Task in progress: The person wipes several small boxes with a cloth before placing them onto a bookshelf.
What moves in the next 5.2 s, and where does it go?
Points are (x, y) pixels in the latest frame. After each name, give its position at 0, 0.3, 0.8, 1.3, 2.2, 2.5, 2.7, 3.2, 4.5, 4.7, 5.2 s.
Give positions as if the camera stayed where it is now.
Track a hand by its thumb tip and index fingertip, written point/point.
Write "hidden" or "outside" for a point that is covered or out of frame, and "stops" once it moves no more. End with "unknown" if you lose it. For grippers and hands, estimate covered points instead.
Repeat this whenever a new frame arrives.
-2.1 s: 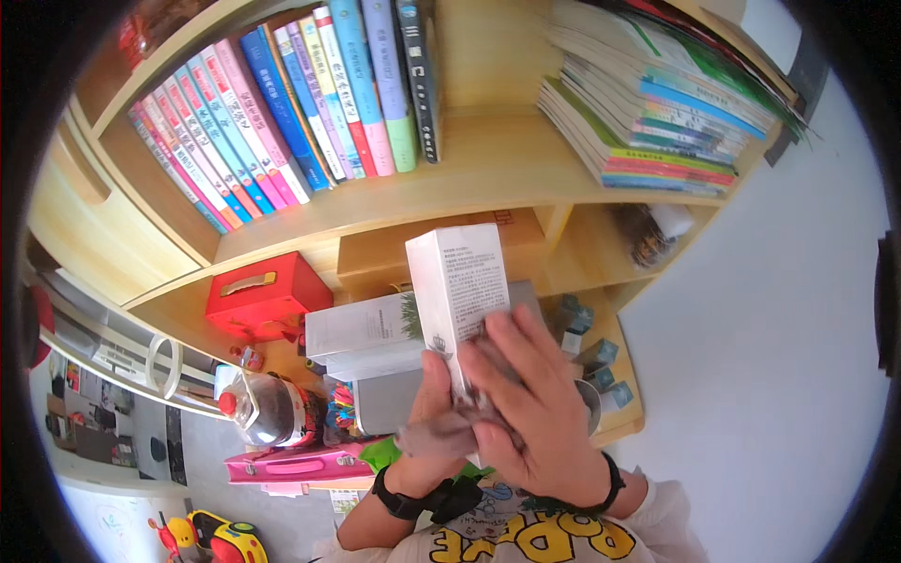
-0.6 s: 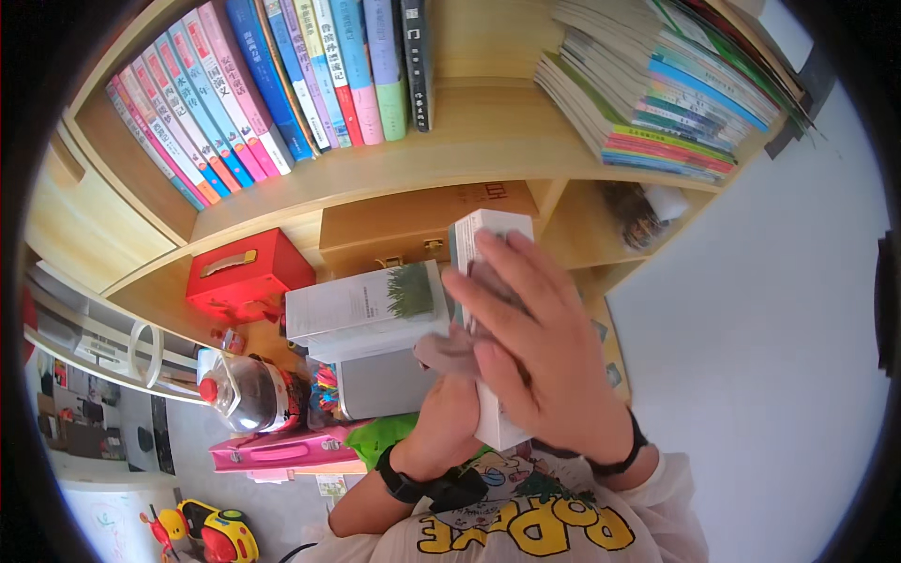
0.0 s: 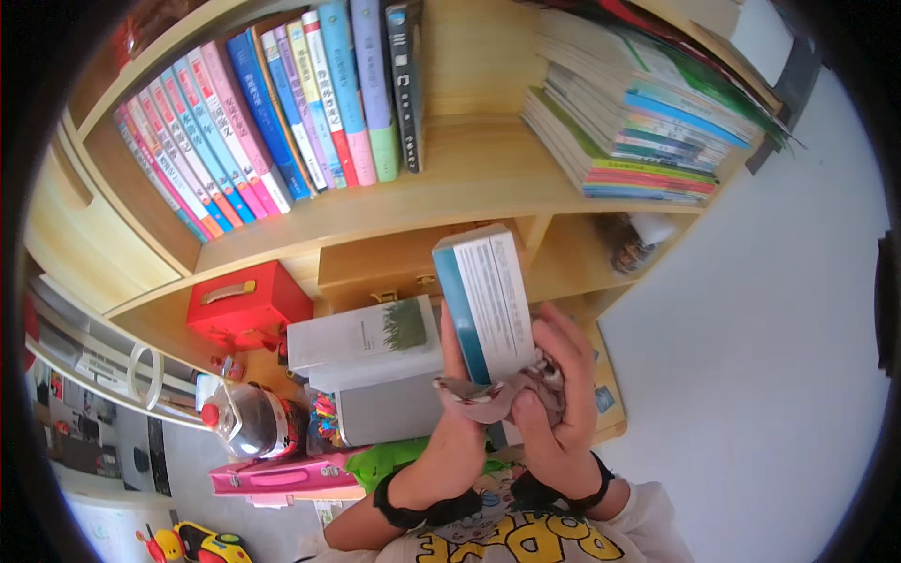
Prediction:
white and teal toner box: (489, 327) (471, 355) (420, 335) (478, 340) (403, 339) (492, 414) (491, 444) (493, 388) (457, 344) (464, 339) (460, 365)
gray-brown cloth: (504, 394) (497, 409) (415, 432) (539, 408) (461, 449) (567, 452) (536, 423) (609, 440) (511, 464) (519, 462) (559, 457)
left hand: (451, 371)/(449, 302) (410, 355)/(491, 339) (361, 352)/(443, 327) (370, 358)/(449, 311) (358, 326)/(422, 312) (470, 424)/(477, 370) (499, 431)/(512, 383) (471, 397)/(475, 348) (322, 334)/(446, 295) (319, 339)/(443, 291) (407, 330)/(458, 311)
right hand: (522, 399)/(539, 331) (513, 416)/(538, 343) (448, 446)/(415, 392) (499, 427)/(522, 360) (478, 470)/(449, 429) (533, 447)/(549, 375) (483, 427)/(496, 383) (639, 425)/(604, 390) (513, 440)/(491, 413) (531, 432)/(490, 415) (496, 482)/(547, 388)

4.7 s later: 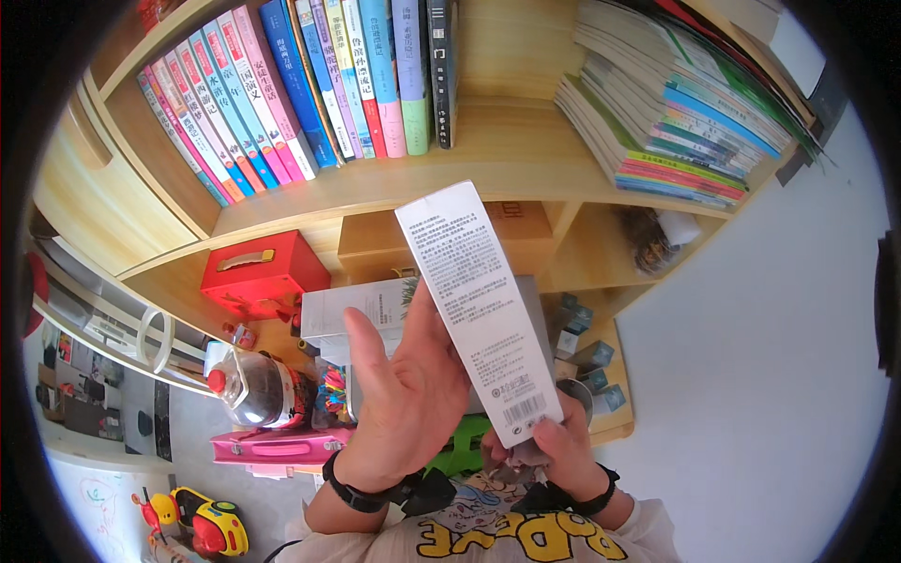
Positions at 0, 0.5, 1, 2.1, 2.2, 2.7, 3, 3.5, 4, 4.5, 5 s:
white and teal toner box: (480, 317) (475, 343) (459, 334) (461, 325) (473, 328) (468, 340) (472, 344) (475, 359) (546, 398) (527, 372) (510, 336)
gray-brown cloth: (527, 450) (569, 448) (557, 441) (541, 441) (543, 409) (570, 429) (568, 430) (566, 431) (691, 360) (588, 360) (562, 392)
left hand: (329, 306)/(461, 267) (422, 301)/(476, 288) (379, 373)/(464, 264) (378, 295)/(478, 296) (380, 295)/(486, 294) (388, 311)/(496, 299) (385, 318)/(505, 310) (384, 337)/(507, 339) (518, 460)/(502, 329) (541, 424)/(470, 306) (526, 373)/(432, 272)
right hand: (542, 419)/(501, 399) (502, 469)/(563, 375) (495, 473)/(522, 391) (501, 440)/(527, 401) (494, 453)/(513, 431) (564, 456)/(582, 429) (558, 449)/(575, 425) (536, 439)/(556, 421) (758, 398)/(753, 308) (563, 402)/(596, 372) (502, 435)/(562, 341)

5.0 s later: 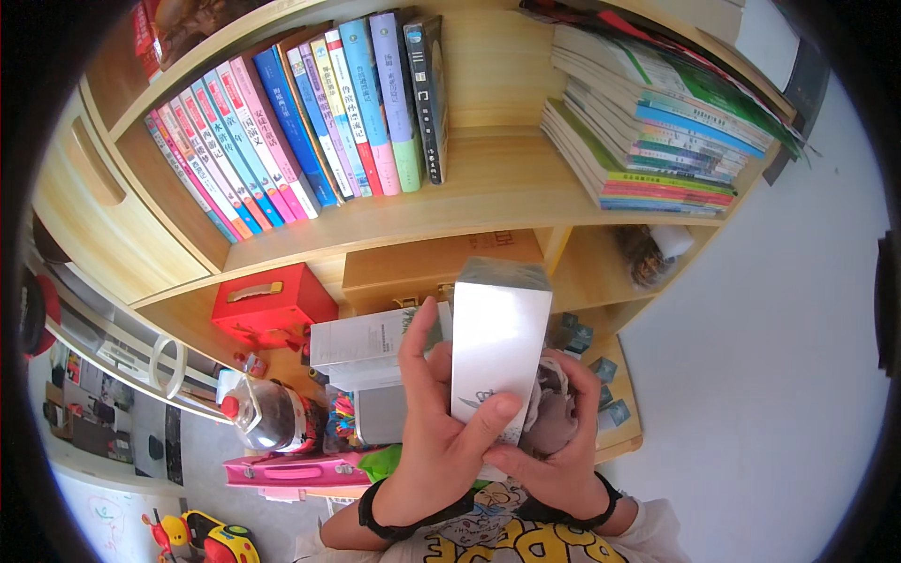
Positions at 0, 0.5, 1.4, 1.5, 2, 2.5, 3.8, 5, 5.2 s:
white and teal toner box: (497, 359) (562, 342) (573, 329) (573, 332) (540, 344) (480, 371) (501, 358) (509, 352) (510, 353)
gray-brown cloth: (549, 408) (518, 378) (530, 368) (528, 369) (601, 368) (609, 390) (563, 446) stops
left hand: (511, 392)/(424, 304) (342, 370)/(425, 299) (541, 449)/(539, 400) (535, 447)/(539, 411) (513, 452)/(477, 341) (422, 345)/(503, 344) (439, 344)/(499, 320) (452, 354)/(484, 318) (457, 357)/(485, 316)
right hand: (494, 449)/(548, 361) (586, 359)/(525, 342) (531, 415)/(524, 342) (512, 424)/(521, 343) (562, 383)/(556, 338) (678, 406)/(611, 349) (523, 474)/(516, 432) (530, 468)/(523, 428) (527, 473)/(523, 429)

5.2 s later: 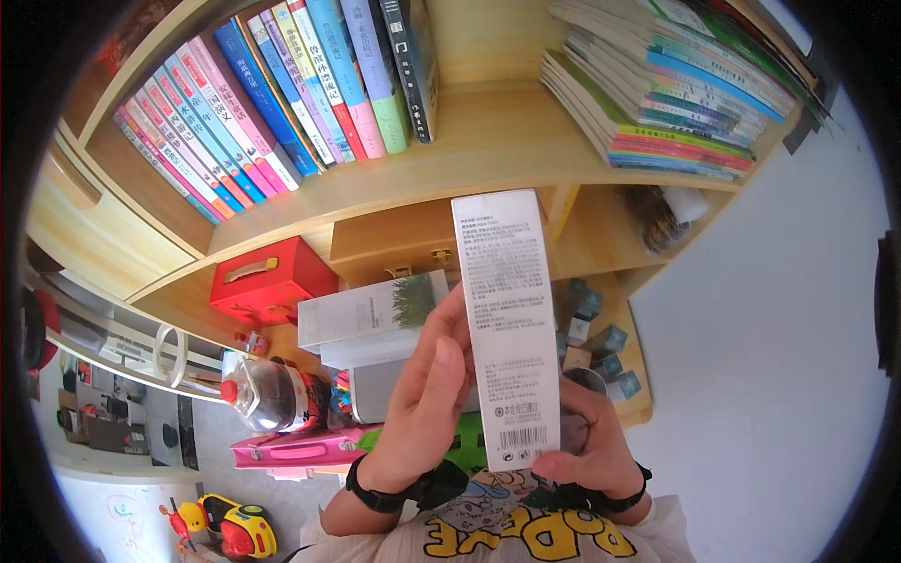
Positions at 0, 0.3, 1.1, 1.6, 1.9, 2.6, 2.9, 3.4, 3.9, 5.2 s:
white and teal toner box: (508, 329) (509, 337) (513, 342) (502, 337) (503, 335) (466, 327) (454, 324) (414, 349) (423, 371) (475, 390)
gray-brown cloth: (573, 432) (570, 435) (567, 438) (568, 437) (566, 435) (562, 434) (563, 427) (543, 460) (570, 390) (631, 404)
left hand: (442, 337)/(480, 287) (445, 365)/(469, 287) unknown
right hand: (527, 462)/(524, 411) (525, 470)/(520, 411) (524, 473)/(513, 409) (519, 473)/(521, 409) (516, 469)/(524, 408) (500, 464)/(545, 390) (512, 455)/(544, 391) (503, 488)/(524, 423) (548, 406)/(525, 362) (563, 445)/(601, 369)

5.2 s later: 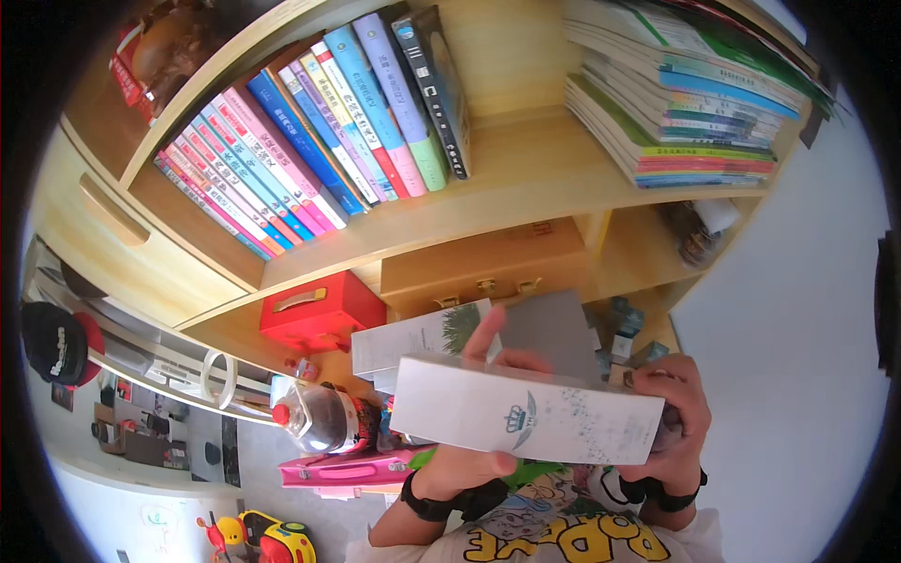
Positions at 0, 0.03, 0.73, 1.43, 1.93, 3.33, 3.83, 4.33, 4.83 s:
white and teal toner box: (521, 411) (523, 411) (512, 349) (505, 361) (520, 377) (515, 406) (509, 405) (492, 364) (467, 364)
gray-brown cloth: (666, 419) (668, 421) (629, 426) (641, 432) (663, 366) (478, 324) (468, 325) (487, 402) (538, 477)
left hand: (516, 463)/(499, 319) (521, 463)/(496, 320) (441, 344)/(504, 310) (431, 337)/(522, 317) (454, 344)/(544, 336) (478, 370)/(529, 354) (472, 372)/(518, 351) (435, 362)/(510, 352) (419, 350)/(453, 327)
right hand: (603, 460)/(637, 388) (603, 460)/(638, 388) (578, 446)/(594, 424) (642, 464)/(652, 408) (698, 411)/(712, 298) (475, 414)/(453, 393) (478, 408)/(455, 392) (479, 487)/(452, 477) (560, 539)/(529, 534)

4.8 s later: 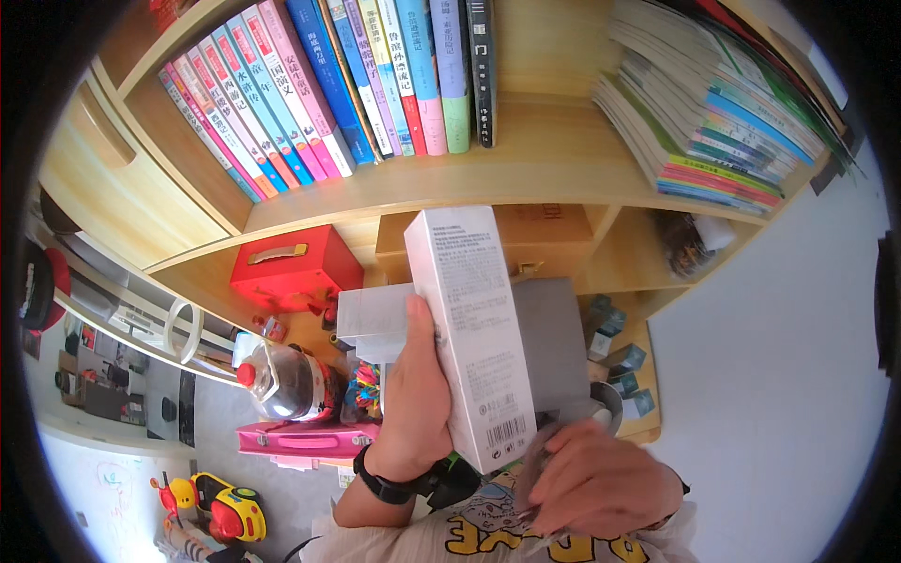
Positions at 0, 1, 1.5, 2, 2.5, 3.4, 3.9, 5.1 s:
white and teal toner box: (473, 338) (465, 323) (529, 324) (553, 383) (509, 341) (476, 340) (523, 301) (542, 284)
left hand: (427, 317)/(459, 297) (419, 298)/(454, 282) (506, 359)/(477, 272) (540, 404)/(502, 279) (552, 467)/(498, 298) (367, 311)/(482, 257) (347, 327)/(468, 250) (483, 269)/(470, 210)
right hand: (560, 530)/(533, 525) (553, 421)/(535, 356) (523, 421)/(539, 347) (538, 405)/(564, 341) (566, 388)/(601, 360) (519, 453)/(574, 401) (581, 401)/(576, 362) (639, 369)/(543, 380)

